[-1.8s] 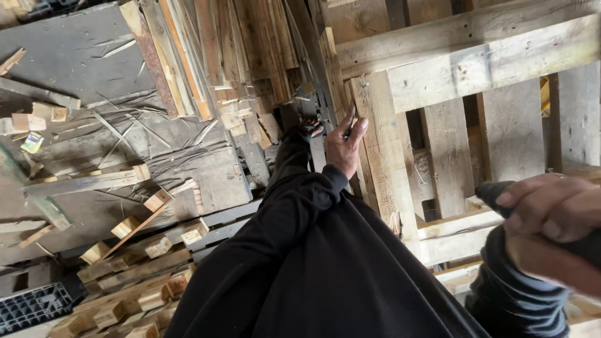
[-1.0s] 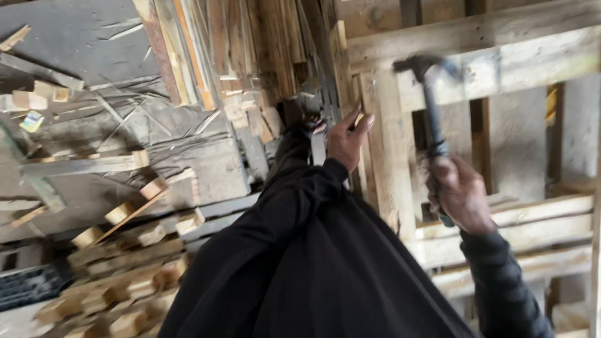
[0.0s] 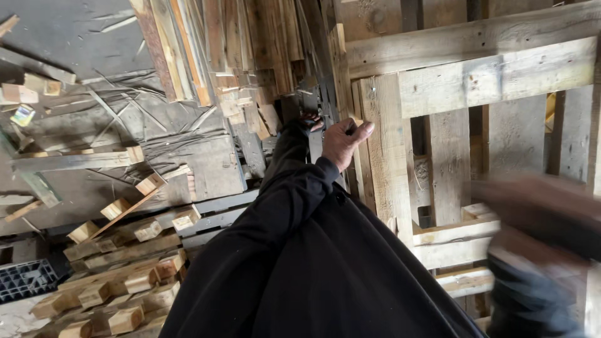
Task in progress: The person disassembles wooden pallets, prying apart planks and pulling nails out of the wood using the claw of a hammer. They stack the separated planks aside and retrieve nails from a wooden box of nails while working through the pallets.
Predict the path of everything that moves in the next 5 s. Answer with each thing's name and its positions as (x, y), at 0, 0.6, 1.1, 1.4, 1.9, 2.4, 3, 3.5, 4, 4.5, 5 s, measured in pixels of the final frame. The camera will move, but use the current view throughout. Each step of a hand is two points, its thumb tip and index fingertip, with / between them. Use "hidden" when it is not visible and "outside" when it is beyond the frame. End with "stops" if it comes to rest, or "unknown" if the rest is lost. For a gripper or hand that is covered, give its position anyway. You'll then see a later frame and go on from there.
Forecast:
claw hammer with black taped grip: (554, 227) (575, 196) (426, 137) (475, 94) (433, 128) (427, 193) (342, 265) outside outside outside outside
handful of nails: (349, 128) (351, 128) (351, 127) (353, 131) (343, 134) (397, 58) (403, 144) (392, 194) (401, 173) (402, 198) (402, 219)
left hand: (371, 127)/(351, 143) (369, 129)/(348, 145) (370, 129)/(354, 145) (370, 129)/(366, 138) (360, 131)/(355, 140) (413, 67)/(399, 75) (412, 162)/(404, 156) (391, 208)/(385, 193) (403, 181)/(400, 179) (414, 207)/(408, 204) (409, 230)/(391, 222)
right hand: (509, 208)/(493, 193) (543, 192)/(513, 181) (435, 176)/(435, 172) (472, 151)/(470, 151) (438, 154)/(427, 168) (428, 216)/(408, 221) (327, 281)/(314, 276) outside outside outside outside

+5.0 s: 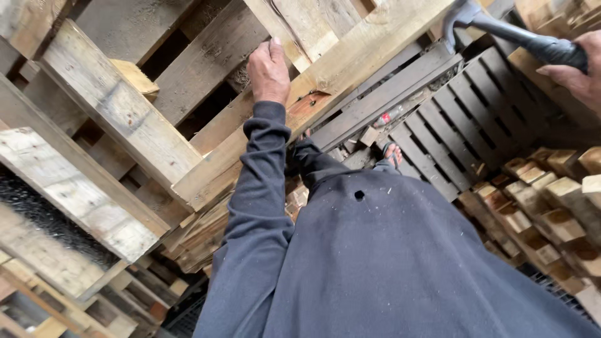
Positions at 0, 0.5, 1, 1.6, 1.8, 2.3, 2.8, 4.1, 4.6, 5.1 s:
claw hammer with black taped grip: (533, 42) (465, 116) (370, 133) (370, 143) (379, 158) (390, 116) (388, 120) (402, 124) (406, 119) (420, 104)
handful of nails: (268, 49) (266, 52) (277, 56) (278, 57) (278, 53) (257, 47) (274, 65) (321, 63) (338, 62) (286, 58)
single steel nail: hidden hidden hidden hidden hidden hidden hidden (329, 52) (346, 54) (342, 53)
left hand: (273, 36)/(281, 56) (276, 40)/(277, 62) (294, 43)/(292, 60) (295, 44)/(290, 61) (293, 38)/(280, 43) (265, 34)/(267, 36) (254, 35)/(269, 43) (342, 54)/(336, 45) (353, 60)/(348, 50) (286, 38)/(289, 23)
right hand: (521, 88)/(552, 67) (472, 140)/(485, 128) (376, 155)/(385, 139) (376, 163)/(385, 144) (392, 178)/(397, 161) (396, 137)/(389, 141) (391, 145)/(389, 151) (404, 147)/(404, 154) (412, 148)/(415, 151) (424, 126)/(422, 138)

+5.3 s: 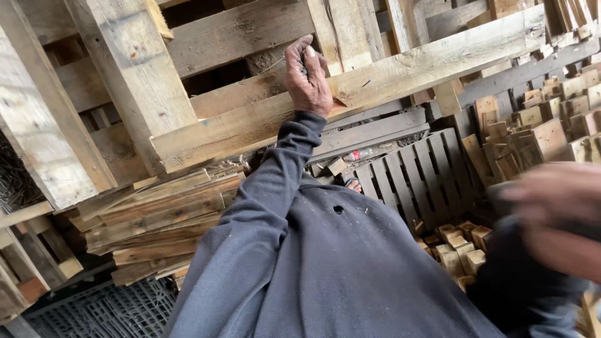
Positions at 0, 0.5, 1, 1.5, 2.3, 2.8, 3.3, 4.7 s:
claw hammer with black taped grip: (545, 208) (509, 153) (425, 143) (400, 144) (424, 141) (503, 100) outside outside
handful of nails: (304, 62) (304, 59) (301, 60) (297, 62) (283, 63) (295, 92) outside outside
left hand: (310, 50)/(312, 41) (307, 45)/(311, 39) (309, 47)/(311, 43) (299, 50)/(304, 46) (291, 47)/(296, 43) (303, 80)/(302, 72) outside outside
right hand: (566, 218)/(529, 201) (499, 167)/(472, 172) (429, 155)/(418, 177) (408, 153)/(402, 167) (427, 166)/(419, 166) (508, 126)/(509, 140) (499, 18)/outside outside

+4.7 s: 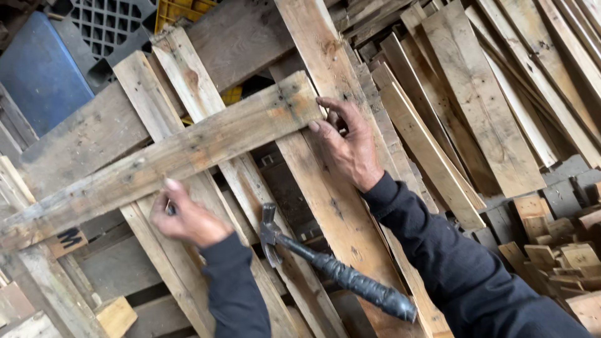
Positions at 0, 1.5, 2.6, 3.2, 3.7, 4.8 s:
handful of nails: (171, 207) (235, 125) (239, 123) (238, 121) (239, 128) (259, 178)
long weathered plank with nail holes: (169, 161) (165, 164) (163, 180) (163, 160) (166, 159) (175, 162)
left hand: (166, 179)/(163, 185) (280, 150)/(240, 100) (272, 153)/(246, 100) (271, 147)/(244, 95) (266, 148)/(240, 98) (235, 151)/(247, 153)
right hand: (312, 127)/(318, 102) (307, 130)/(319, 112) (311, 124)/(319, 115) stops

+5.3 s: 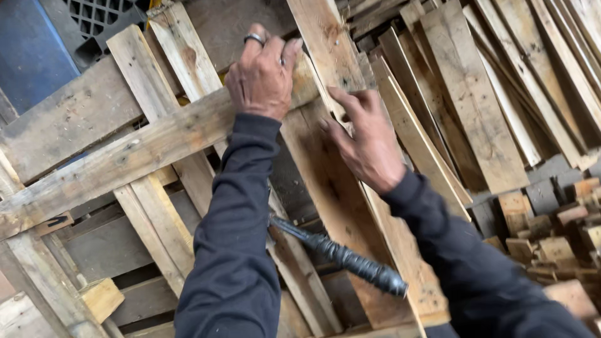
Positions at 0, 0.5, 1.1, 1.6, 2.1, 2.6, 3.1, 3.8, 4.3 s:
claw hammer with black taped grip: (329, 248) (317, 239) (360, 237) (353, 240) (361, 163) (344, 173) (331, 181) (364, 169) (382, 151)
handful of nails: (282, 61) (281, 56) (280, 49) (263, 52) (260, 31) (223, 63) (211, 83) (265, 43) (290, 42)
long weathered plank with nail holes: (164, 143) (166, 138) (165, 145) (162, 145) (152, 147) stops
left hand: (298, 40)/(279, 51) (292, 37)/(278, 41) (301, 32)/(278, 45) (286, 37)/(269, 43) (268, 27)/(274, 21) (205, 41)/(210, 44) (171, 47)/(189, 58) (283, 36)/(283, 36) (307, 38)/(306, 33)
right hand: (317, 121)/(325, 93) (330, 253)/(323, 220) (378, 259)/(367, 219) (366, 267)/(356, 225) (365, 197)/(371, 162) (342, 204)/(352, 164) (328, 214)/(343, 170) (359, 203)/(364, 170) (379, 187)/(381, 166)

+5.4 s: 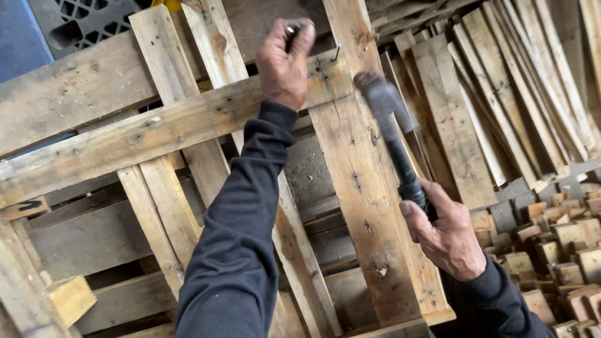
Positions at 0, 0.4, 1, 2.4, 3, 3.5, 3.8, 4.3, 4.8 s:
claw hammer with black taped grip: (406, 177) (375, 180) (364, 177) (398, 182) (387, 174) (544, 141) (487, 103) (404, 130) (400, 117)
handful of nails: (291, 34) (307, 49) (305, 50) (263, 26) (270, 21) (264, 23) (263, 17) (255, 21) (255, 20)
single steel nail: (337, 53) (326, 58) (325, 62) (340, 48) (340, 48) (340, 48) (340, 48) hidden hidden
left hand: (308, 27)/(309, 32) (319, 55)/(315, 57) (324, 54)/(311, 57) (268, 10)/(281, 12) (277, 11)/(286, 14) (268, 14)/(277, 20) (266, 10)/(276, 19) (257, 13)/(267, 13) (255, 5)/(263, 10)
right hand: (403, 206)/(404, 191) (377, 210)/(382, 181) (366, 206)/(370, 183) (394, 206)/(403, 200) (409, 198)/(420, 183) (482, 166)/(455, 152) (495, 137)/(466, 154) (415, 137)/(412, 144) (416, 126)/(414, 141)

